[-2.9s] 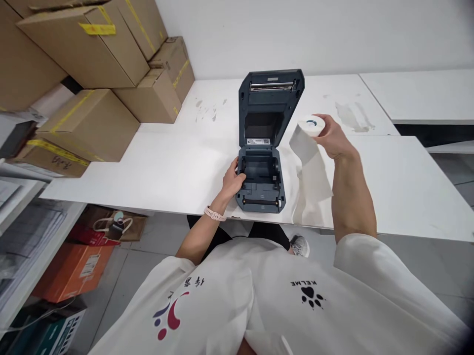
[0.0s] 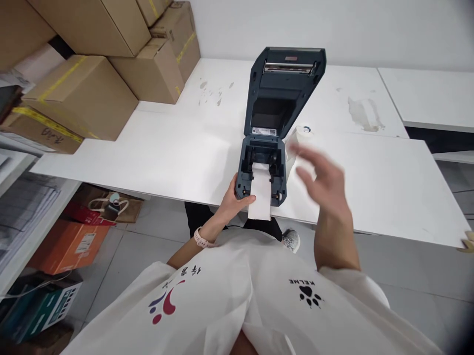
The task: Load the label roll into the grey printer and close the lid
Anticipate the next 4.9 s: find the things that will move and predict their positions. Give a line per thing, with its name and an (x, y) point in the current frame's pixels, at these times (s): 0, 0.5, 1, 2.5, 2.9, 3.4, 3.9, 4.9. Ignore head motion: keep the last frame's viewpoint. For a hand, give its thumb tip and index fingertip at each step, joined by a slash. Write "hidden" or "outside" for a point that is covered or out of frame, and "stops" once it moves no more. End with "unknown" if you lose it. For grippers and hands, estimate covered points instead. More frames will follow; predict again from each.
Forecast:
grey label printer's hinged lid: (282, 91) (276, 135) (266, 166) (282, 107) (284, 91) stops
large wide white label roll: (304, 134) (304, 134) (304, 134) (304, 134) (304, 134) (304, 134) (304, 134) (265, 154)
small narrow white label roll: (261, 168) (261, 168) (261, 168) (261, 168) (261, 168) (291, 178) (310, 162) (310, 162)
left hand: (255, 194)/(238, 171) (231, 177)/(229, 172) (256, 183)/(236, 168) (250, 166)/(245, 153) (251, 166)/(242, 143) (251, 162)/(238, 141) (251, 161)/(241, 143) (245, 164)/(240, 143)
right hand: (298, 169)/(293, 147) (357, 123)/(295, 118) (275, 188)/(263, 182) (329, 83)/(347, 27) (264, 146)/(258, 145) (295, 187)/(279, 170) (311, 164)/(314, 143) (256, 167)/(259, 150)

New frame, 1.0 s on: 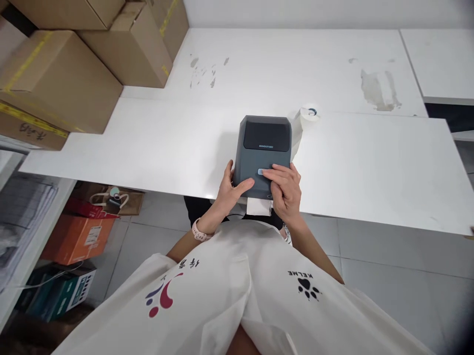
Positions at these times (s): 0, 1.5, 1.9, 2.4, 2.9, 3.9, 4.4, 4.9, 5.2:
grey label printer's hinged lid: (264, 156) (282, 84) (284, 63) stops
large wide white label roll: (309, 116) (309, 116) (309, 116) (309, 116) (309, 116) (263, 143) (260, 149) stops
small narrow white label roll: (259, 158) (259, 158) (259, 158) (291, 169) (314, 149) stops
left hand: (253, 176)/(232, 158) (246, 157)/(241, 142) (248, 156)/(237, 131) (247, 152)/(233, 129) (247, 151)/(236, 130) (241, 155)/(235, 131) (242, 152)/(238, 132) (244, 152)/(241, 136) (244, 152)/(239, 139)
right hand: (274, 181)/(261, 175) (346, 44)/outside (261, 134)/(255, 133) (295, 179)/(278, 161) (314, 151)/(319, 127) (254, 157)/(256, 138) (251, 168)/(244, 150) (251, 195)/(239, 181) (250, 195)/(240, 182)

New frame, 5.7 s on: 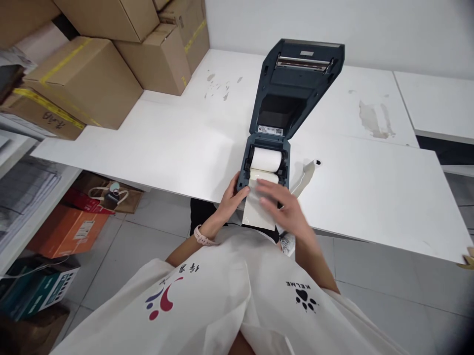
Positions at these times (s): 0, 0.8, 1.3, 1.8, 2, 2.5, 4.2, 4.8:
grey label printer's hinged lid: (295, 86) (270, 164) (268, 166) (294, 86) stops
large wide white label roll: (267, 160) hidden hidden hidden hidden hidden (265, 161) (321, 133)
left hand: (248, 184)/(243, 168) (232, 171)/(236, 164) (250, 181)/(239, 165) (245, 197)/(239, 208) (261, 207)/(245, 220) (231, 185)/(237, 182) unknown
right hand: (262, 196)/(255, 183) (285, 185)/(272, 174) (279, 194)/(268, 184) (279, 193)/(269, 183) (280, 192)/(271, 182) (272, 188)/(268, 185) (257, 171)/(254, 143) (309, 134)/(329, 112)

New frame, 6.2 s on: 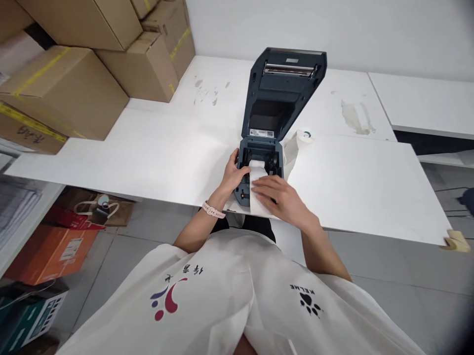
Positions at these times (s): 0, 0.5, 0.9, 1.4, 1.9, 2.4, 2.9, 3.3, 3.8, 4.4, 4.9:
grey label printer's hinged lid: (281, 92) (281, 92) (281, 92) (281, 92) (282, 117) (264, 168) (266, 168) (266, 168) (270, 160) (280, 94) (280, 94)
small narrow white label roll: (257, 166) (258, 166) (259, 167) (259, 167) (259, 167) (259, 167) (259, 167) (259, 167) (259, 167) (259, 167) (264, 174)
left hand: (249, 167)/(241, 146) (252, 166)/(239, 146) (253, 174)/(239, 156) (257, 182)/(237, 160) (234, 178)/(228, 169) (251, 183)/(233, 166) (254, 206)/(252, 225) (260, 214)/(257, 227) (222, 177)/(224, 185) (250, 168)/(242, 142) (245, 167)/(242, 143)
right hand: (259, 193)/(249, 188) (259, 202)/(251, 194) (259, 203)/(250, 194) (281, 181)/(279, 164) (356, 93)/(303, 97) (275, 194)/(265, 180) (276, 195)/(268, 179) (266, 193)/(264, 182) (284, 195)/(295, 160) (279, 113)/(272, 107) (264, 177)/(252, 170)

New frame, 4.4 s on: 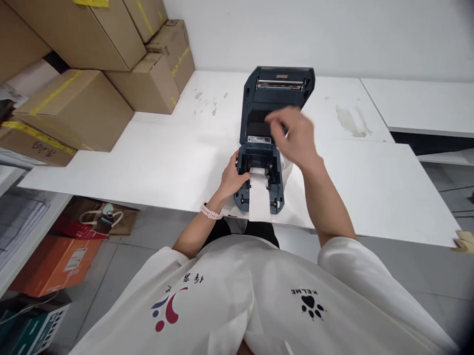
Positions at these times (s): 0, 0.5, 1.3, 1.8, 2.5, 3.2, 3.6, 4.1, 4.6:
grey label printer's hinged lid: (275, 102) (275, 102) (275, 102) (275, 102) (275, 102) (275, 102) (275, 102) (274, 114) (262, 172)
large wide white label roll: (300, 143) (300, 143) (300, 144) (290, 144) (256, 167) stops
small narrow white label roll: (258, 172) (262, 178) (308, 162) stops
left hand: (249, 173)/(240, 149) (244, 173)/(240, 150) (241, 175)/(238, 151) (241, 175)/(236, 151) (242, 174)/(236, 151) (244, 174)/(240, 149) (252, 192)/(234, 172) (243, 193)/(231, 176) (246, 187)/(238, 170)
right hand: (272, 120)/(266, 115) (261, 181)/(250, 175) (299, 153)/(302, 136) (285, 151)/(274, 137) (256, 177)/(251, 164) (251, 202)/(247, 195) (263, 195)/(257, 191) (343, 93)/(298, 94) (279, 191)/(287, 171)

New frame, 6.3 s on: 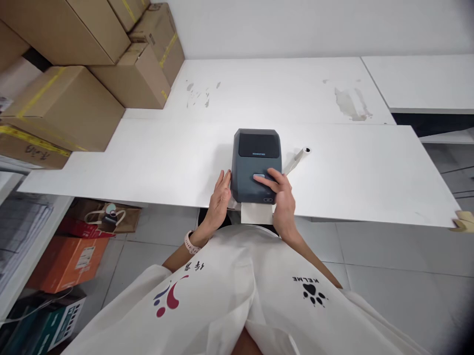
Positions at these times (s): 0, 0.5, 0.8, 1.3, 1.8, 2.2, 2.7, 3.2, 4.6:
grey label printer's hinged lid: (257, 165) (256, 165) (259, 159) (264, 89) stops
large wide white label roll: (254, 159) (254, 159) (254, 159) (254, 159) (253, 158) (309, 113) (293, 126) stops
small narrow white label roll: (305, 152) (305, 152) (305, 152) (305, 152) (305, 152) (305, 152) (305, 152) (279, 147) (253, 164)
left hand: (228, 187)/(232, 170) (232, 192)/(230, 173) (227, 183)/(231, 162) (243, 165)/(234, 140) unknown
right hand: (276, 193)/(273, 169) (294, 189)/(286, 176) (299, 184)/(292, 164) (275, 103)/(310, 44) (248, 171)/(241, 150) (296, 127)/(302, 99) (312, 130)/(314, 121) (277, 160)/(267, 148) (253, 205)/(246, 192)

